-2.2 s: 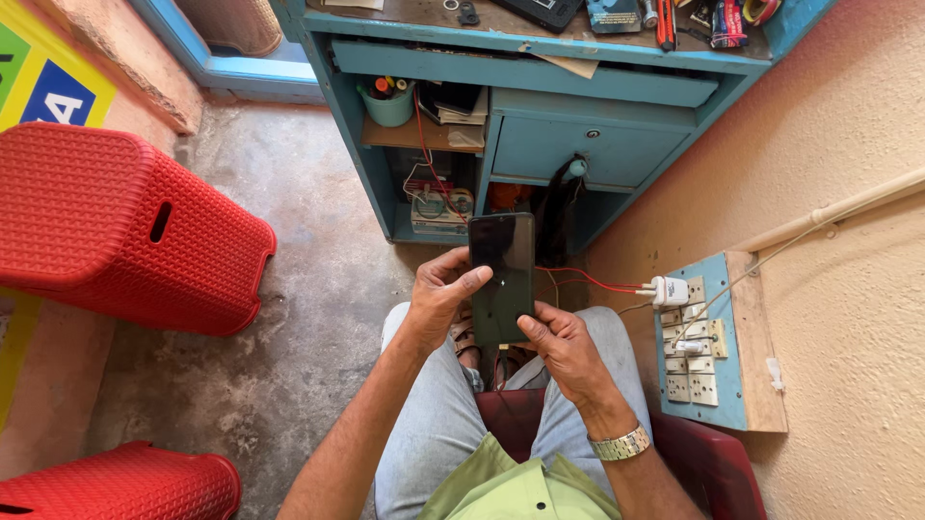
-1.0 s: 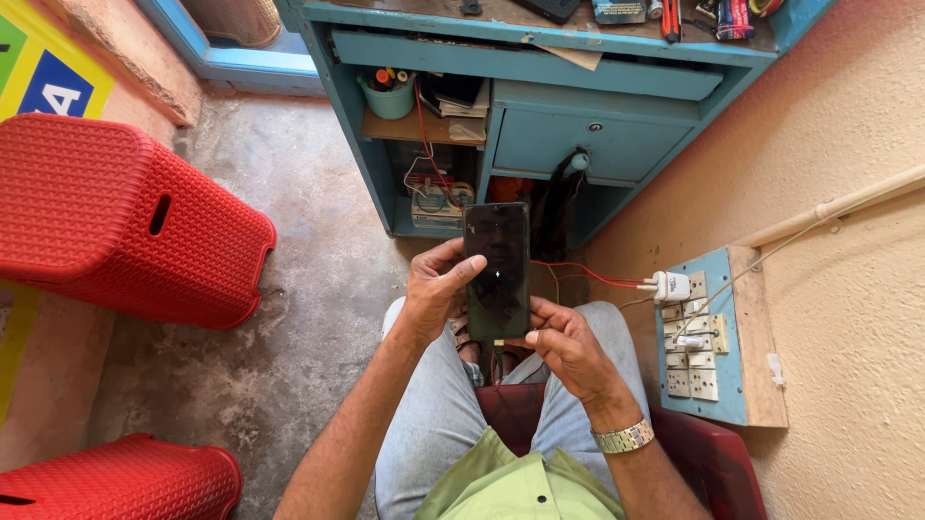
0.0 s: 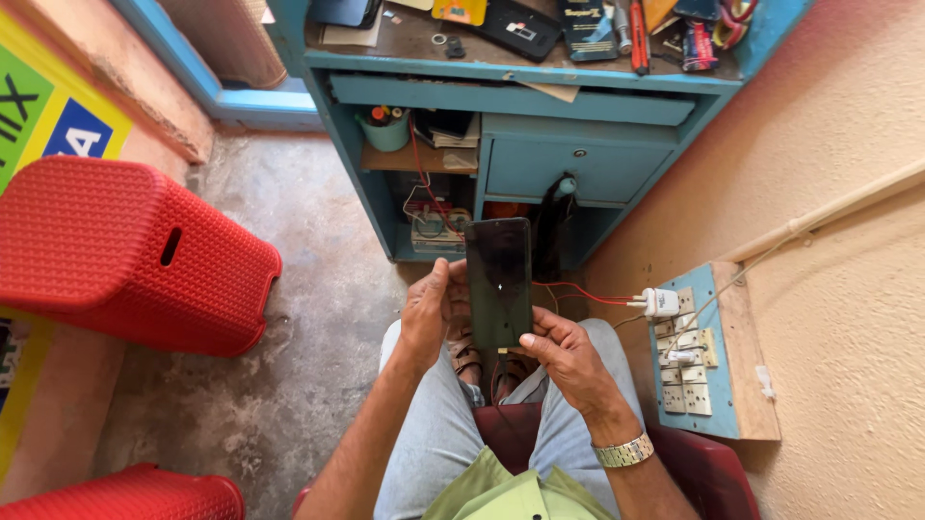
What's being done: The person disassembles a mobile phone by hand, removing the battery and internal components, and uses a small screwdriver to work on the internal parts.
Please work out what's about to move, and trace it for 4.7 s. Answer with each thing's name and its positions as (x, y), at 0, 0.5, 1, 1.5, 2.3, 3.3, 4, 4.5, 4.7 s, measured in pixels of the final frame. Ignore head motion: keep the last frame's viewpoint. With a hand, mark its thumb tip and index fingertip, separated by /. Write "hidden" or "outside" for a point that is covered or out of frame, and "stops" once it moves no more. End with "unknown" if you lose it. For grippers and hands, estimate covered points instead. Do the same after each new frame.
phone chassis with circuit board: (500, 283) (522, 267) (523, 270) (520, 273) (518, 272) (469, 275) (404, 270) (476, 306) (476, 308)
old display panel with dull gold back: (500, 283) (522, 267) (523, 270) (520, 273) (518, 272) (466, 275) hidden hidden hidden
white phone battery: hidden hidden hidden hidden hidden hidden (408, 280) (477, 322) (477, 324)
red charging cable: (575, 287) (575, 287) (575, 287) (575, 287) (575, 287) (575, 287) (574, 285) (602, 294) (604, 294)
left hand: (442, 261)/(480, 264) (499, 280)/(500, 253) (497, 281)/(499, 257) (491, 282)/(497, 257) (492, 282)/(495, 259) (494, 276)/(447, 244) (356, 263)/(410, 229) (435, 285)/(499, 279) (436, 289)/(499, 282)
right hand: (523, 338)/(506, 310) (546, 325)/(531, 296) (546, 328)/(530, 297) (558, 350)/(531, 300) (545, 337)/(533, 298) (493, 345)/(507, 296) (529, 332)/(530, 322) (498, 284)/(498, 277) (496, 285)/(500, 282)

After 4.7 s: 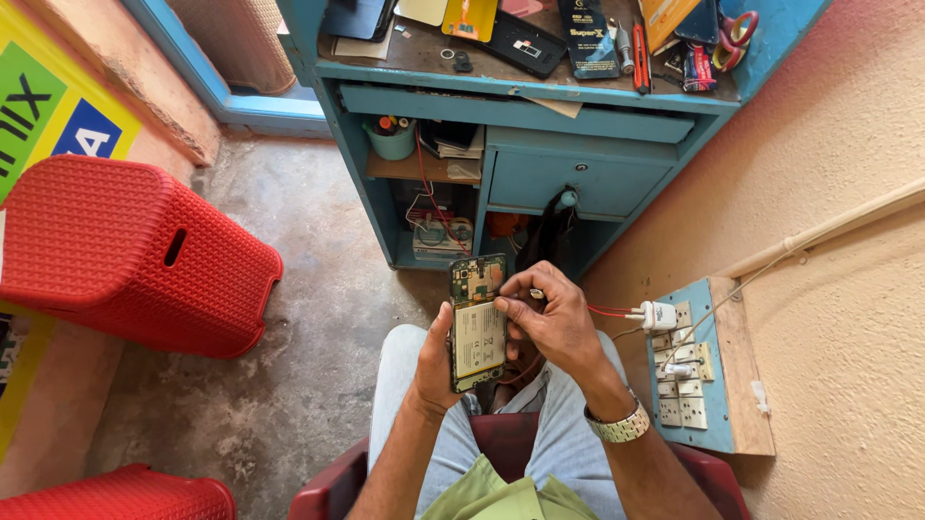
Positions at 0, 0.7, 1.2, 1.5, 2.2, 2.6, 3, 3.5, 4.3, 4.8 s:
phone chassis with circuit board: (478, 322) (480, 327) (468, 307) (472, 304) (483, 298) (489, 295) (464, 301) (459, 313) (462, 288) (482, 317)
white phone battery: (478, 338) (480, 343) (471, 320) (475, 316) (487, 314) (512, 321) (548, 285) (632, 11) (594, 42) (594, 42)
red charging cable: (604, 312) (605, 312) (577, 300) (575, 302) (577, 305) (579, 301) (542, 370) (557, 235) (523, 268) (598, 307)
left hand: (440, 303)/(502, 297) (448, 304)/(506, 309) (434, 284)/(496, 286) (439, 278)/(499, 283) (462, 285)/(497, 288) (497, 294)/(467, 284) (433, 271)/(480, 259) (427, 286)/(476, 270) (424, 262)/(476, 243) (452, 292)/(500, 302)
right hand: (499, 300)/(502, 298) (503, 307)/(503, 304) (491, 346)/(489, 327) (485, 356)/(479, 335) (509, 333)/(502, 306) (503, 346)/(494, 347) (557, 287)/(552, 299) (627, 41)/(637, 21) (508, 228)/(513, 225) (490, 297)/(496, 286)

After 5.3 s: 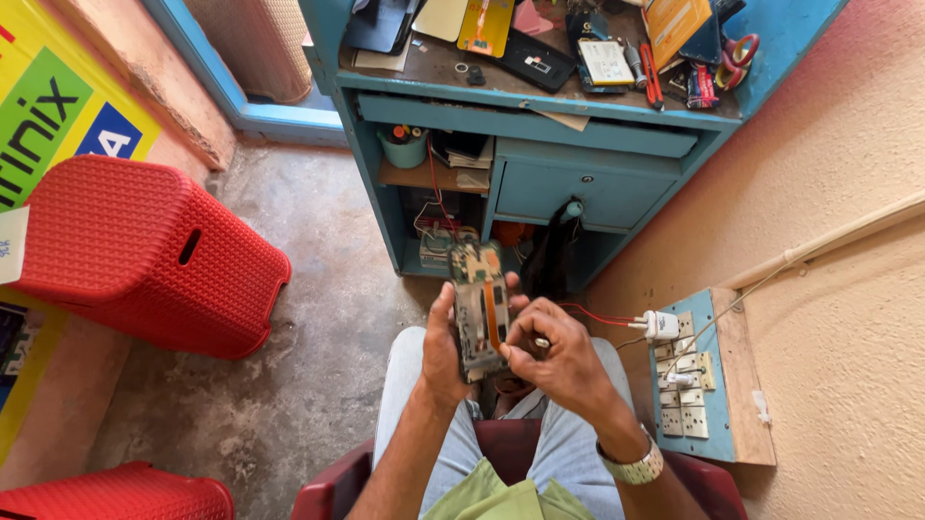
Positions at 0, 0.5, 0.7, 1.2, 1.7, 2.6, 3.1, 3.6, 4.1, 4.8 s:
phone chassis with circuit board: (480, 309) (477, 307) (479, 307) (495, 293) (526, 245) (591, 277) (560, 278) (595, 290) (585, 291) (463, 262)
old display panel with dull gold back: hidden hidden (453, 297) (463, 308) (331, 292) (110, 264) (5, 473) (84, 284) (93, 269) (91, 259)
red charging cable: (590, 313) (579, 311) (573, 311) (572, 309) (500, 297) (508, 287) (500, 295) (550, 320) (565, 314) (587, 297)
left hand: (443, 287)/(498, 273) (448, 287)/(488, 266) (452, 289)/(490, 269) (455, 285)/(486, 278) (319, 288)/(336, 278) (117, 274)/(86, 269) (19, 487)/(0, 481) (107, 300)/(78, 296) (126, 288)/(95, 280) (461, 261)/(472, 224)
right hand: (507, 345)/(516, 341) (479, 382)/(490, 342) (483, 381)/(494, 340) (511, 363)/(509, 331) (536, 316)/(535, 291) (575, 326)/(574, 296) (556, 325)/(550, 289) (585, 347)/(580, 308) (597, 354)/(604, 315) (501, 352)/(514, 295)

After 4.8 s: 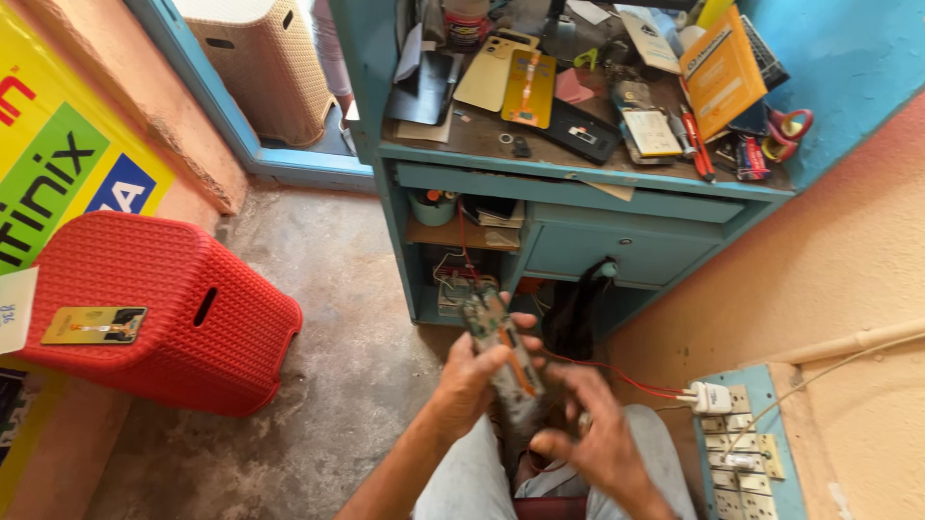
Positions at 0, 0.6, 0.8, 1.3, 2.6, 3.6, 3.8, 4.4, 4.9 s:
phone chassis with circuit board: (500, 344) (444, 394) (448, 390) (456, 379) (521, 408) (505, 405) (507, 403) (505, 399) (500, 394)
new display panel with bright yellow back: (529, 88) (529, 88) (527, 88) (557, 49) (661, 438) (700, 435) (687, 433) (722, 435) (662, 430)
red charging cable: (629, 380) (534, 237) (551, 251) (538, 230) (600, 516) outside outside (599, 508) (588, 519)
left hand: (504, 350)/(505, 298) (404, 350)/(465, 332) (422, 348)/(458, 329) (441, 359)/(442, 329) (476, 379)/(520, 340) (457, 373)/(481, 327) (459, 371)/(508, 341) (456, 370)/(503, 334) (452, 368)/(495, 335)
right hand: (537, 437)/(549, 372) (538, 104)/(564, 110) (529, 110)/(556, 105) (581, 57)/(585, 61) (673, 439)/(629, 392) (664, 448)/(660, 415) (650, 450)/(650, 418) (681, 451)/(682, 408) (610, 462)/(629, 419)

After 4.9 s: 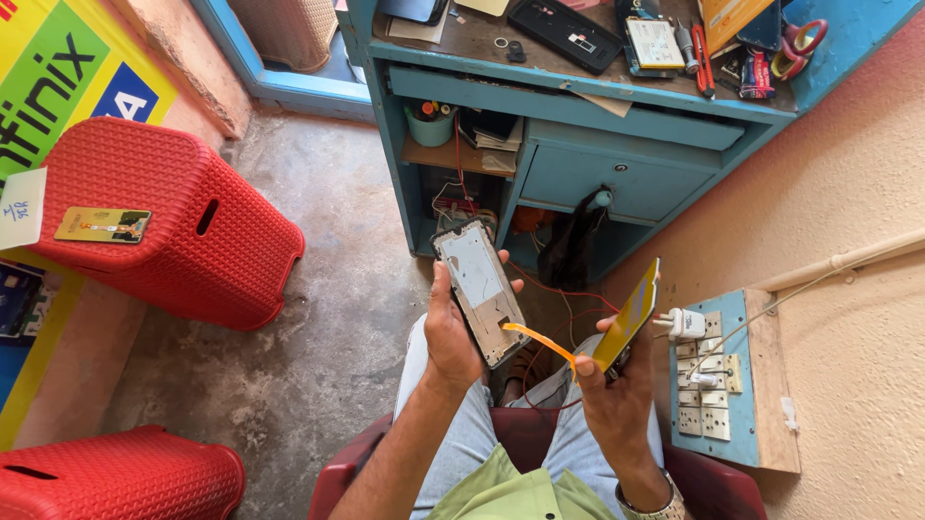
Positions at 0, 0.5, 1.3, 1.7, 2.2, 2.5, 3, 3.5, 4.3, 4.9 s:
phone chassis with circuit board: (481, 295) (509, 304) (498, 308) (495, 295) (501, 304) (521, 322) (544, 334) (537, 350) (538, 357) (524, 383)
new display panel with bright yellow back: (629, 318) (550, 298) (496, 307) (495, 295) hidden hidden hidden hidden hidden hidden
red charging cable: (556, 407) (610, 307) (605, 304) (601, 300) (606, 307) (618, 303) (582, 403) (573, 410) stops
left hand: (435, 267)/(480, 240) (484, 290)/(498, 245) (481, 294)/(480, 243) (465, 267)/(480, 230) (535, 320)/(513, 268) (520, 338)/(535, 308) (512, 355)/(516, 309) (518, 361)/(520, 339) (519, 369)/(523, 350) (529, 373)/(522, 371)
right hand: (581, 356)/(605, 323) (517, 342)/(562, 284) (517, 340)/(543, 295) (534, 351)/(522, 349) (532, 377)/(534, 348) (553, 354)/(572, 329) (585, 332)/(576, 330) (568, 351)/(565, 350) (565, 357)/(563, 352) (554, 359)/(545, 351)

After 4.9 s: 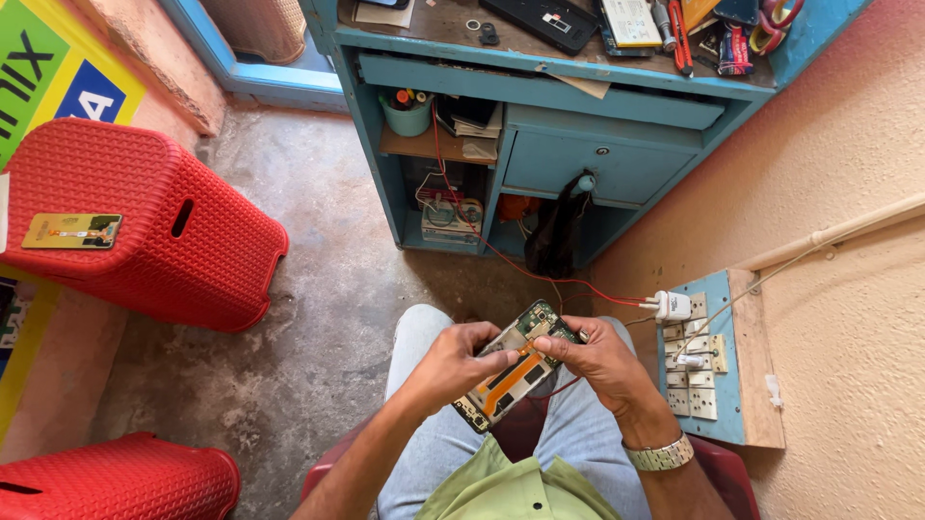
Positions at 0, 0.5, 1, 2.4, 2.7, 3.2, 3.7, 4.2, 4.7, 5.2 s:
phone chassis with circuit board: (510, 367) (519, 368) (454, 347) (482, 283) (491, 297) (498, 313) (495, 313) (470, 295) (438, 266) (437, 268)
white phone battery: (632, 20) (632, 20) (637, 1) (502, 312) (495, 310) (496, 327) (494, 326) (473, 301) (446, 267) (446, 269)
red charging cable: (558, 390) (570, 386) (609, 231) (580, 279) (579, 277) (608, 295) (594, 289) (585, 280) stops
left hand: (515, 357)/(508, 356) (528, 345)/(514, 356) (448, 325)/(454, 326) (451, 273)/(475, 276) (489, 298)/(486, 281) (494, 313)/(490, 289) (491, 312)/(486, 291) (452, 295)/(494, 269) (419, 248)/(437, 232) (420, 254)/(435, 233)
right hand: (539, 342)/(531, 335) (551, 339)/(537, 329) (644, 23)/(668, 23) (524, 313)/(518, 308) (512, 310)/(521, 306) (520, 285)/(517, 282) (518, 284)/(511, 282) (510, 326)/(500, 325) (512, 330)/(507, 293) (496, 312)/(499, 287)

